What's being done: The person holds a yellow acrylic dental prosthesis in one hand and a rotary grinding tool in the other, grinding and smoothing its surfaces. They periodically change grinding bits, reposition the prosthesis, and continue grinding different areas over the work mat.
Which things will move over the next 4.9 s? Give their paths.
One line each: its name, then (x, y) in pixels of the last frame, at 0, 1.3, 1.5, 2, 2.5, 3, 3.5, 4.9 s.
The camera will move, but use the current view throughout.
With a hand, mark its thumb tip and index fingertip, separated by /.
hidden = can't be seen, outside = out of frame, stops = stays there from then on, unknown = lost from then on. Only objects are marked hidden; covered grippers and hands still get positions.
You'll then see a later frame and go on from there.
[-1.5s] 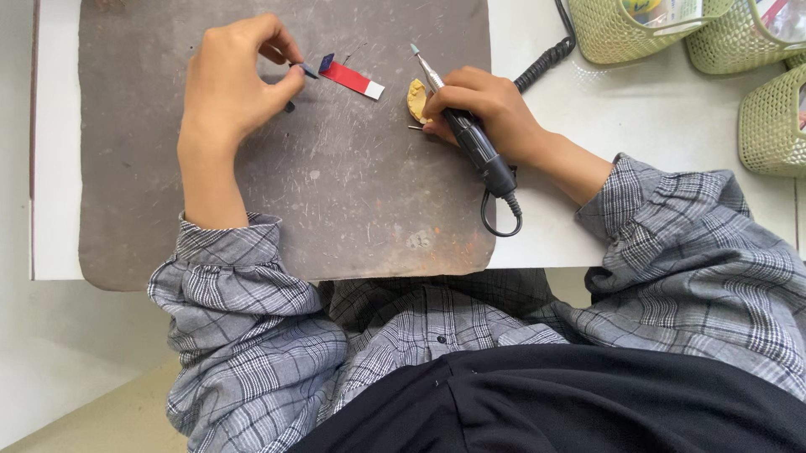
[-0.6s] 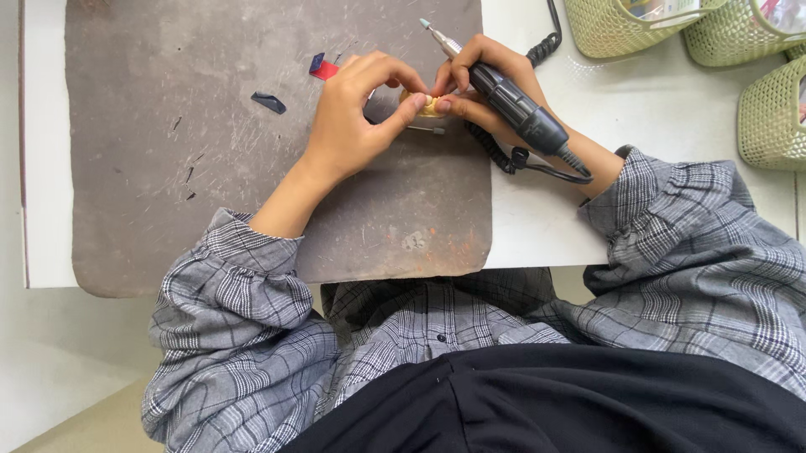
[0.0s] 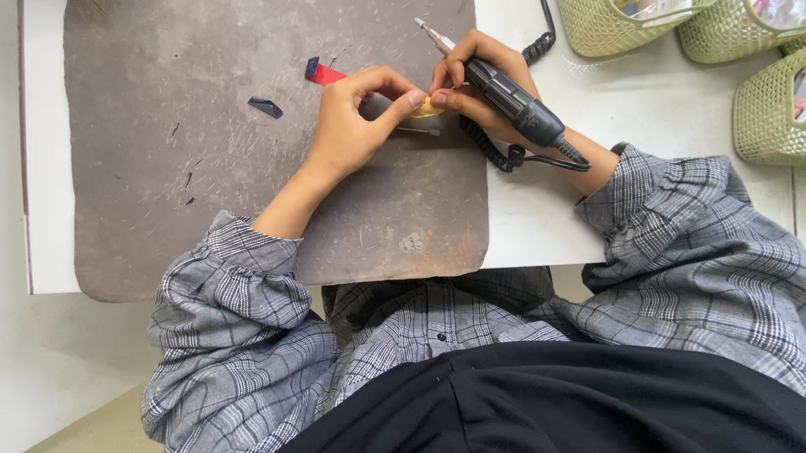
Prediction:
black rotary grinding handpiece: (504, 96) (476, 114) (470, 119) (474, 133) (506, 102) (524, 177) (518, 182) (505, 196)
yellow dental arch model: (426, 107) (407, 111) (405, 111) (414, 121) (414, 119) (444, 159) (444, 166) (437, 176)
small white dental crown: hidden hidden hidden hidden (416, 108) (443, 152) (436, 160) hidden
left hand: (417, 98)/(413, 98) (403, 119)/(400, 107) (405, 120)/(397, 107) (402, 128)/(400, 117) (418, 135)/(409, 103) (445, 177)/(437, 147) (425, 158)/(433, 153) (425, 177)/(422, 164)
right hand: (435, 99)/(460, 82) (420, 111)/(436, 99) (419, 115)/(429, 101) (427, 134)/(430, 116) (439, 116)/(460, 95) (459, 173)/(489, 155) (454, 181)/(480, 158) (449, 192)/(464, 178)

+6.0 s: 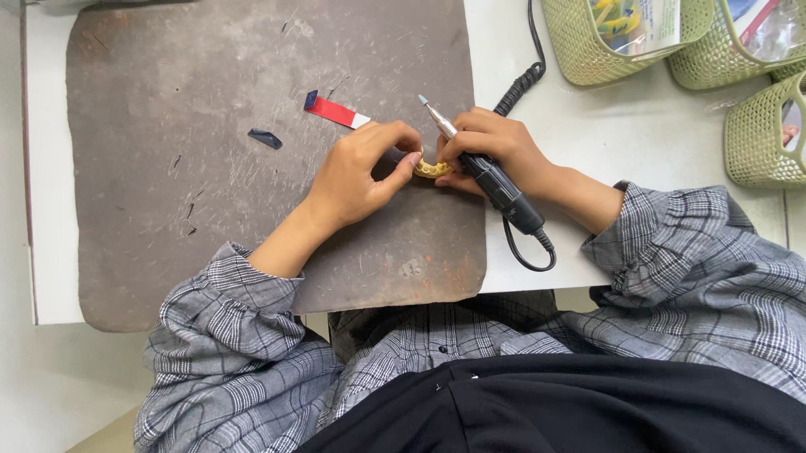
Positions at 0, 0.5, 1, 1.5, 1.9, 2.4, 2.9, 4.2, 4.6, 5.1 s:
black rotary grinding handpiece: (489, 176) (491, 167) (486, 158) (489, 162) (495, 164) (532, 178) (516, 162) (508, 171) (502, 176) (505, 181)
yellow dental arch model: (431, 169) (435, 150) (425, 151) (426, 155) (431, 156) (433, 155) (437, 151) (436, 165) (429, 172) (435, 175)
left hand: (416, 158)/(413, 147) (416, 157)/(411, 144) (406, 152)/(401, 140) (407, 160)/(404, 148) (411, 159)/(405, 148) (411, 137)/(414, 136) (419, 162)/(417, 151) (417, 170)/(415, 157) (413, 176)/(412, 166) (419, 173)/(414, 172)
right hand: (443, 183)/(449, 162) (445, 166)/(455, 139) (437, 157)/(458, 139) (440, 160)/(457, 143) (444, 162)/(455, 142) (486, 176)/(480, 113) (450, 156)/(466, 133) (444, 166)/(467, 148) (441, 174)/(463, 158) (445, 179)/(467, 162)

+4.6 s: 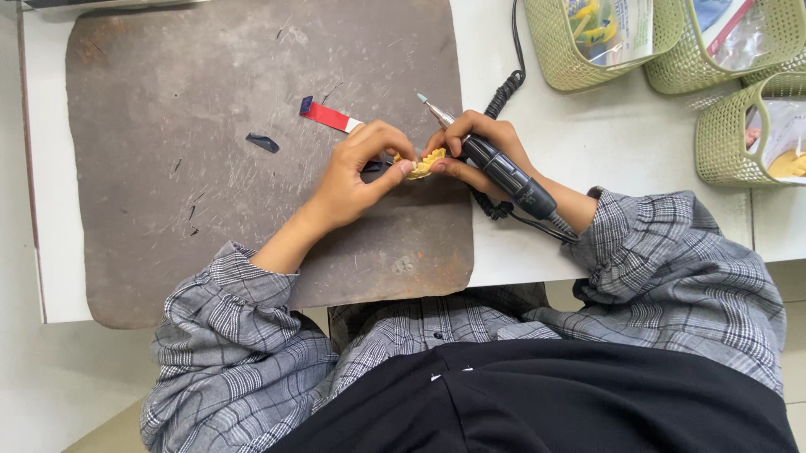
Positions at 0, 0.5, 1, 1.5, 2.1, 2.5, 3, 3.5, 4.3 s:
black rotary grinding handpiece: (496, 169) (499, 174) (506, 174) (518, 164) (512, 167) (508, 168) (509, 170) (517, 167) (522, 163)
yellow dental arch model: (423, 165) (429, 168) (434, 171) (433, 166) (436, 165) (434, 162) (435, 164) (441, 167) (431, 169)
left hand: (408, 169)/(407, 159) (413, 166)/(408, 165) (419, 174)/(410, 170) (432, 183)/(420, 159) (420, 167)/(416, 160) (417, 164)/(413, 159) (418, 164)/(413, 159) (425, 173)/(419, 165) (437, 190)/(422, 154)
right hand: (435, 167)/(457, 151) (439, 171)/(461, 155) (443, 172)/(463, 156) (452, 162)/(474, 149) (448, 166)/(468, 150) (444, 165)/(464, 149) (444, 166)/(466, 149) (450, 166)/(470, 150) (456, 164)/(474, 149)

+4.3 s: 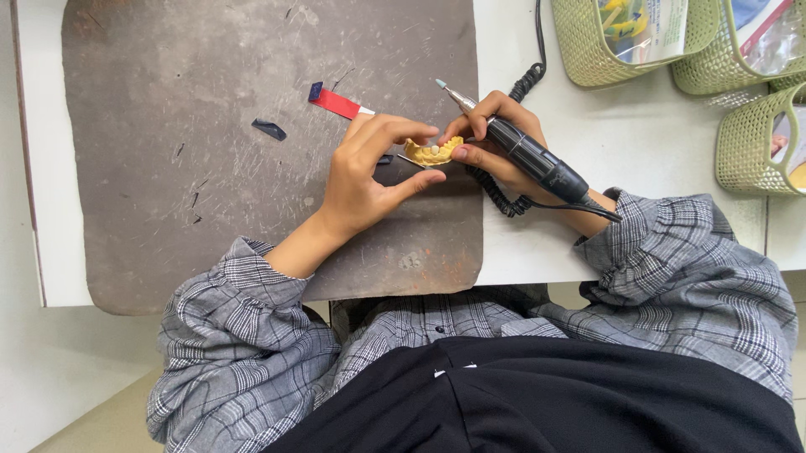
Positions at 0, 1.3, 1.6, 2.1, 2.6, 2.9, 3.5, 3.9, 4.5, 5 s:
black rotary grinding handpiece: (525, 151) (535, 211) (533, 223) (524, 222) (519, 226) (524, 221) (518, 225) (525, 229) (529, 220) (531, 220)
left hand: (438, 175)/(424, 137) (419, 152)/(426, 148) (423, 155)/(433, 149) (422, 155)/(431, 151) (420, 155)/(433, 151) (420, 157)/(432, 156) (418, 154)/(430, 154) (414, 144)/(424, 141) (427, 161)/(431, 145) (426, 158)/(421, 148)
right hand: (459, 149)/(478, 134) (484, 197)/(466, 153) (479, 197)/(461, 176) (468, 198)/(455, 180) (459, 203)/(449, 180) (469, 204)/(456, 179) (457, 206)/(448, 179) (477, 225)/(459, 187) (481, 219)/(466, 169) (488, 220)/(464, 171)

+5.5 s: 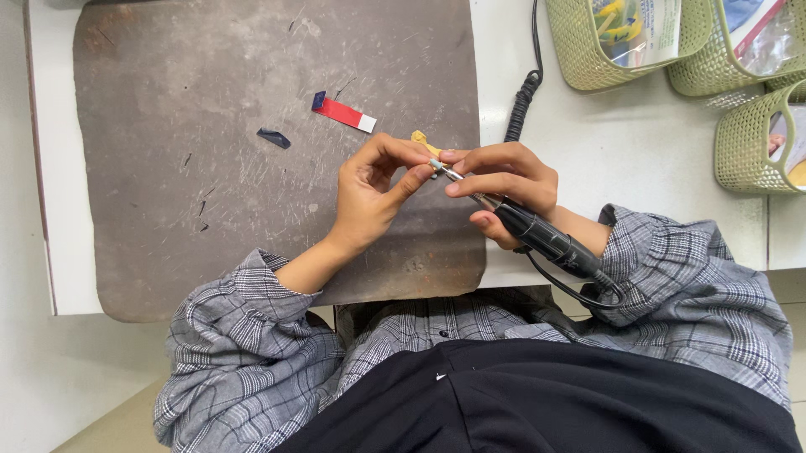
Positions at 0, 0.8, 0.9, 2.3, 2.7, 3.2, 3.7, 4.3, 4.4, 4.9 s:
black rotary grinding handpiece: (529, 228) (527, 227) (528, 227) (521, 166) (507, 170) (507, 166) (509, 166) (510, 160) (505, 166) (503, 174)
small white dental crown: (431, 162) (429, 164) (430, 163) (451, 144) (435, 153) (438, 158) hidden hidden hidden (438, 139)
left hand: (427, 172)/(420, 161) (425, 172)/(420, 162) (426, 172)/(421, 163) (404, 171)/(420, 136) (418, 167)/(418, 150) (423, 169)/(425, 147) (429, 169)/(437, 134) (431, 163)/(433, 131) (430, 158)/(429, 131) (427, 158)/(424, 140)
right hand: (471, 213)/(454, 188) (470, 211)/(453, 186) (471, 210)/(454, 185) (459, 145)/(476, 133) (443, 158)/(461, 144) (442, 163)/(456, 147) (449, 162)/(455, 143) (446, 163)/(458, 144) (444, 161)/(458, 141) (445, 162)/(465, 142)

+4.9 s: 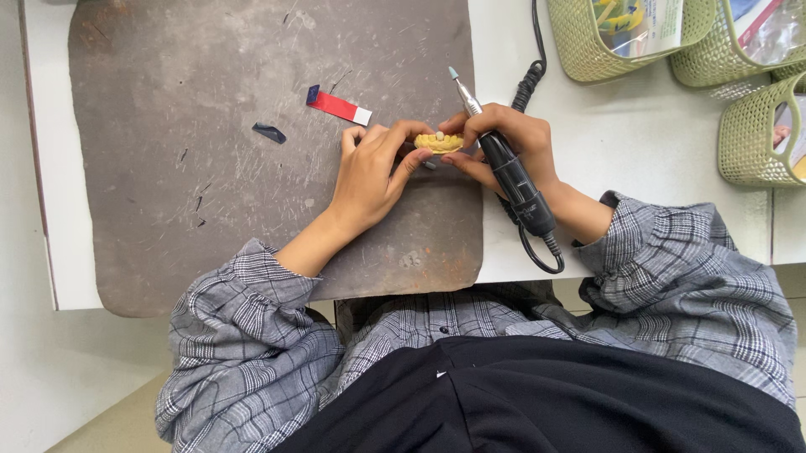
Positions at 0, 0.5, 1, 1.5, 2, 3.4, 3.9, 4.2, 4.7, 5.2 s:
black rotary grinding handpiece: (505, 169) (505, 171) (497, 186) (492, 192) (494, 194) (510, 189) (504, 200) (506, 202) (506, 199) (510, 195)
yellow dental arch model: (438, 143) (440, 144) (439, 160) (438, 166) (437, 167) (439, 165) (441, 173) stops
small white dental crown: (440, 135) (440, 137) hidden hidden hidden (441, 157) hidden hidden hidden hidden
left hand: (429, 153)/(426, 135) (429, 149)/(429, 130) (431, 154)/(425, 147) (430, 157)/(424, 152) (431, 156)/(427, 151) (442, 183)/(428, 148) (429, 162)/(425, 155) (430, 167)/(421, 162) stops
right hand: (447, 158)/(467, 137) (446, 156)/(464, 139) (444, 174)/(459, 154) (443, 177)/(453, 159) (442, 178)/(454, 161) (452, 175)/(478, 158) (446, 185)/(469, 170) stops

